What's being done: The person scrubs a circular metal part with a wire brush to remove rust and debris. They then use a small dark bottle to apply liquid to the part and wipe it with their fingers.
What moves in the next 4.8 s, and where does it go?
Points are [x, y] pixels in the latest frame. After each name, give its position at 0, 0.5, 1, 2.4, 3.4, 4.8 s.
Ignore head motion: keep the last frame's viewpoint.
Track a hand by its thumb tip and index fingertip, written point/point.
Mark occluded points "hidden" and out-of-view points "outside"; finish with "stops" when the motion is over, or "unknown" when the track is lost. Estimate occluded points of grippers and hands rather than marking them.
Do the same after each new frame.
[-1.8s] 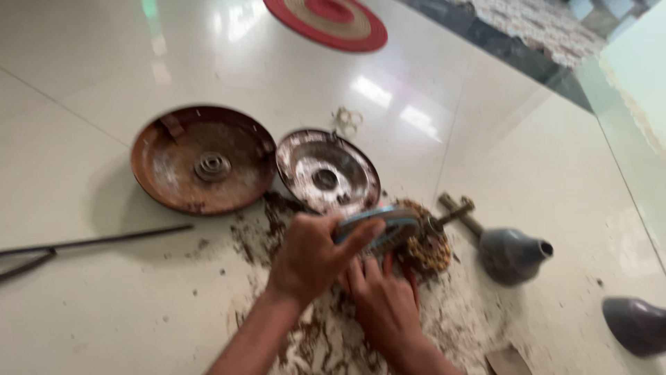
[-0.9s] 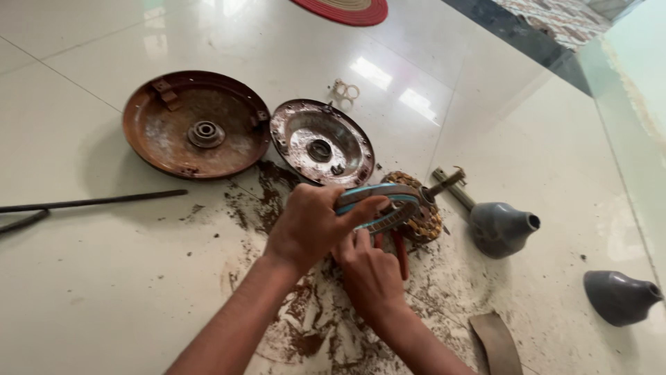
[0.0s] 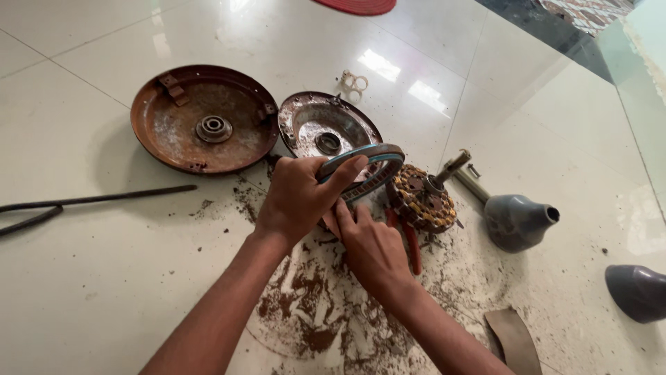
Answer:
metal rotor ring with blue rim: [359, 174] [360, 173] [364, 175] [364, 180] [365, 177] [342, 181]
small reddish sandpaper piece: [331, 221] [329, 220] [335, 225] [334, 235] [337, 228] hidden
left hand: [358, 166]/[330, 200] [357, 167]/[329, 198] [364, 167]/[336, 199] [367, 179]/[345, 195] [362, 170]/[342, 203] [321, 172]/[303, 213]
right hand: [357, 232]/[341, 194] [355, 230]/[344, 201] [356, 227]/[345, 194] [356, 244]/[347, 207] [356, 230]/[346, 209] [360, 230]/[352, 197]

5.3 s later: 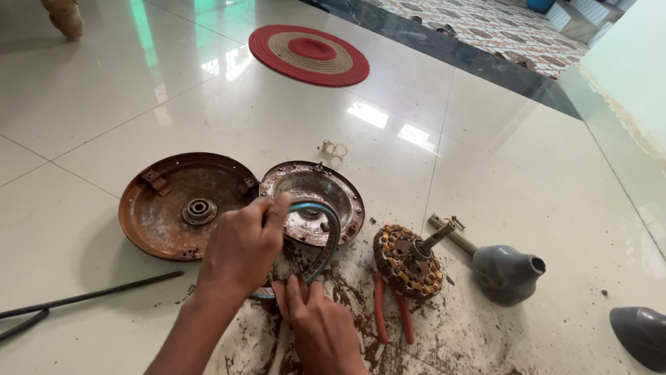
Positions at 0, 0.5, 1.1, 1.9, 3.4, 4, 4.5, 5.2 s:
metal rotor ring with blue rim: [295, 248] [329, 266] [343, 263] [349, 274] [356, 259] [364, 255] [361, 260] [346, 255]
small reddish sandpaper piece: [280, 295] [315, 296] hidden hidden [342, 294] [353, 275] [348, 289] [344, 290]
left hand: [279, 198]/[273, 233] [298, 237]/[292, 288] [347, 248]/[325, 276] [342, 254]/[324, 280] [338, 252]/[325, 286] [343, 250]/[330, 278] [336, 249]/[336, 275] [322, 242]/[312, 274]
right hand: [304, 307]/[295, 272] [314, 327]/[329, 285] [344, 308]/[331, 274] [316, 342]/[315, 302] [355, 318]/[345, 283] [358, 303]/[352, 277] [345, 307]/[345, 280] [347, 316]/[334, 285]

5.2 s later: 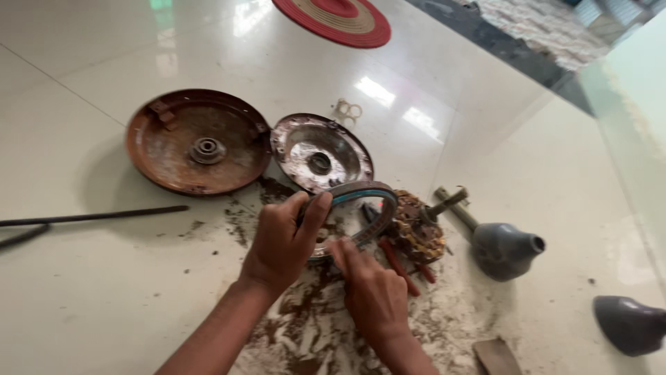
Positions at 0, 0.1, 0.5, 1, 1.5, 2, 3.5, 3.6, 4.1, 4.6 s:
metal rotor ring with blue rim: [349, 217] [358, 226] [345, 220] [355, 222] [360, 217] [350, 206] [341, 212] [333, 212] [367, 227] [359, 223]
small reddish sandpaper piece: [338, 253] [338, 252] [339, 249] [339, 244] [339, 240] [331, 242] [325, 237] [324, 234] [332, 241] [341, 248]
left hand: [327, 200]/[312, 232] [332, 211]/[311, 234] [323, 207]/[313, 235] [332, 212]/[324, 234] [335, 209]/[321, 227] [322, 194]/[312, 220] [355, 195]/[315, 228] [339, 187]/[301, 227] [363, 213]/[324, 241] [359, 203]/[334, 239]
right hand: [339, 277]/[330, 247] [330, 270]/[324, 244] [339, 278]/[327, 243] [331, 275]/[329, 250] [335, 248]/[338, 240] [346, 252]/[334, 229] [351, 254]/[342, 224] [347, 250]/[334, 218] [336, 263]/[332, 252] [343, 270]/[344, 239]

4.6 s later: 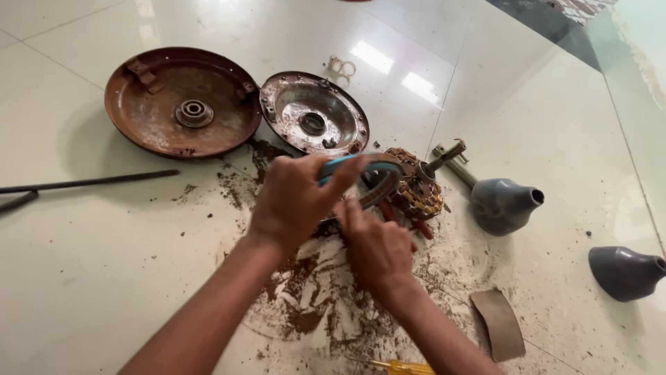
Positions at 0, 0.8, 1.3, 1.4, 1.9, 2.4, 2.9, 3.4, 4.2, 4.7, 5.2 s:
metal rotor ring with blue rim: [356, 185] [350, 185] [370, 188] [357, 184] [375, 186] [332, 184] [338, 177] [341, 173] [356, 169] [362, 177] [336, 171]
small reddish sandpaper piece: [339, 213] [317, 239] [322, 241] [323, 242] [311, 236] [299, 230] [347, 196] hidden hidden hidden hidden
left hand: [355, 164]/[332, 203] [354, 165]/[328, 203] [370, 172]/[339, 203] [358, 164]/[344, 200] [374, 173]/[343, 207] [343, 161]/[303, 195] [355, 158]/[337, 157] [359, 155]/[345, 163] [374, 161]/[362, 165] [376, 169]/[363, 174] [348, 149]/[341, 151]
right hand: [343, 235]/[342, 204] [329, 229]/[335, 206] [344, 225]/[352, 208] [335, 226]/[341, 216] [348, 227]/[351, 214] [318, 245]/[310, 227] [349, 209]/[347, 211] [345, 222]/[339, 205] [362, 209]/[361, 181] [339, 216]/[343, 204] [345, 202]/[342, 188]

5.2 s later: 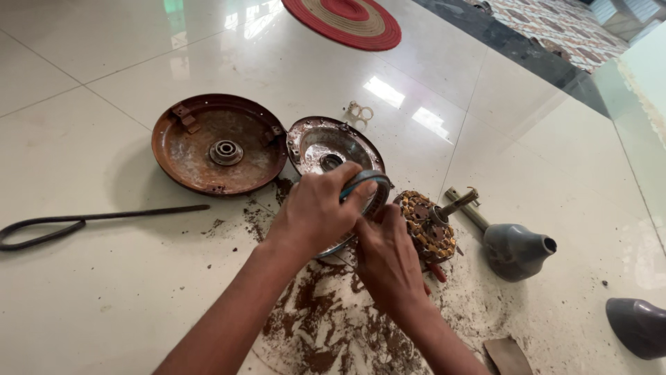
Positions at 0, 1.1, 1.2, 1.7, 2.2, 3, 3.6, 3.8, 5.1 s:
metal rotor ring with blue rim: [352, 207] [372, 202] [374, 204] [366, 194] [364, 213] [356, 208] [354, 207] [353, 208] [356, 202]
left hand: [365, 187]/[357, 188] [382, 193]/[365, 197] [386, 193]/[368, 194] [378, 182]/[369, 195] [382, 196]/[351, 209] [380, 183]/[355, 208] [376, 184]/[344, 207] [372, 185]/[338, 207] [369, 195]/[341, 215]
right hand: [359, 236]/[356, 223] [357, 269]/[340, 247] [357, 271]/[344, 256] [370, 278]/[344, 239] [352, 273]/[331, 243] [366, 272]/[343, 235] [357, 268]/[333, 233] [354, 269]/[331, 232] [367, 279]/[348, 237]

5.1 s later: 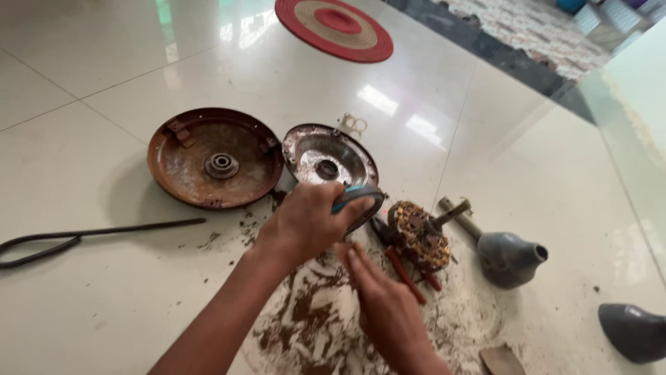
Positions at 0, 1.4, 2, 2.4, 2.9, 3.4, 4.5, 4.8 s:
metal rotor ring with blue rim: [352, 210] [352, 209] [352, 221] [352, 222] [347, 218] [346, 223] [344, 229] [369, 226]
small reddish sandpaper piece: [341, 253] hidden hidden hidden [328, 262] hidden [315, 251] hidden
left hand: [364, 203]/[337, 224] [368, 207]/[335, 234] [363, 208]/[333, 231] [360, 209]/[332, 231] [356, 202]/[332, 228] [354, 203]/[335, 222] [350, 209]/[317, 238] [379, 212]/[350, 225]
right hand: [363, 287]/[344, 246] [335, 272]/[321, 256] [335, 284]/[325, 260] [336, 286]/[324, 259] [338, 280]/[323, 255] [320, 299]/[311, 262] [336, 271]/[312, 253] [329, 269]/[326, 270]

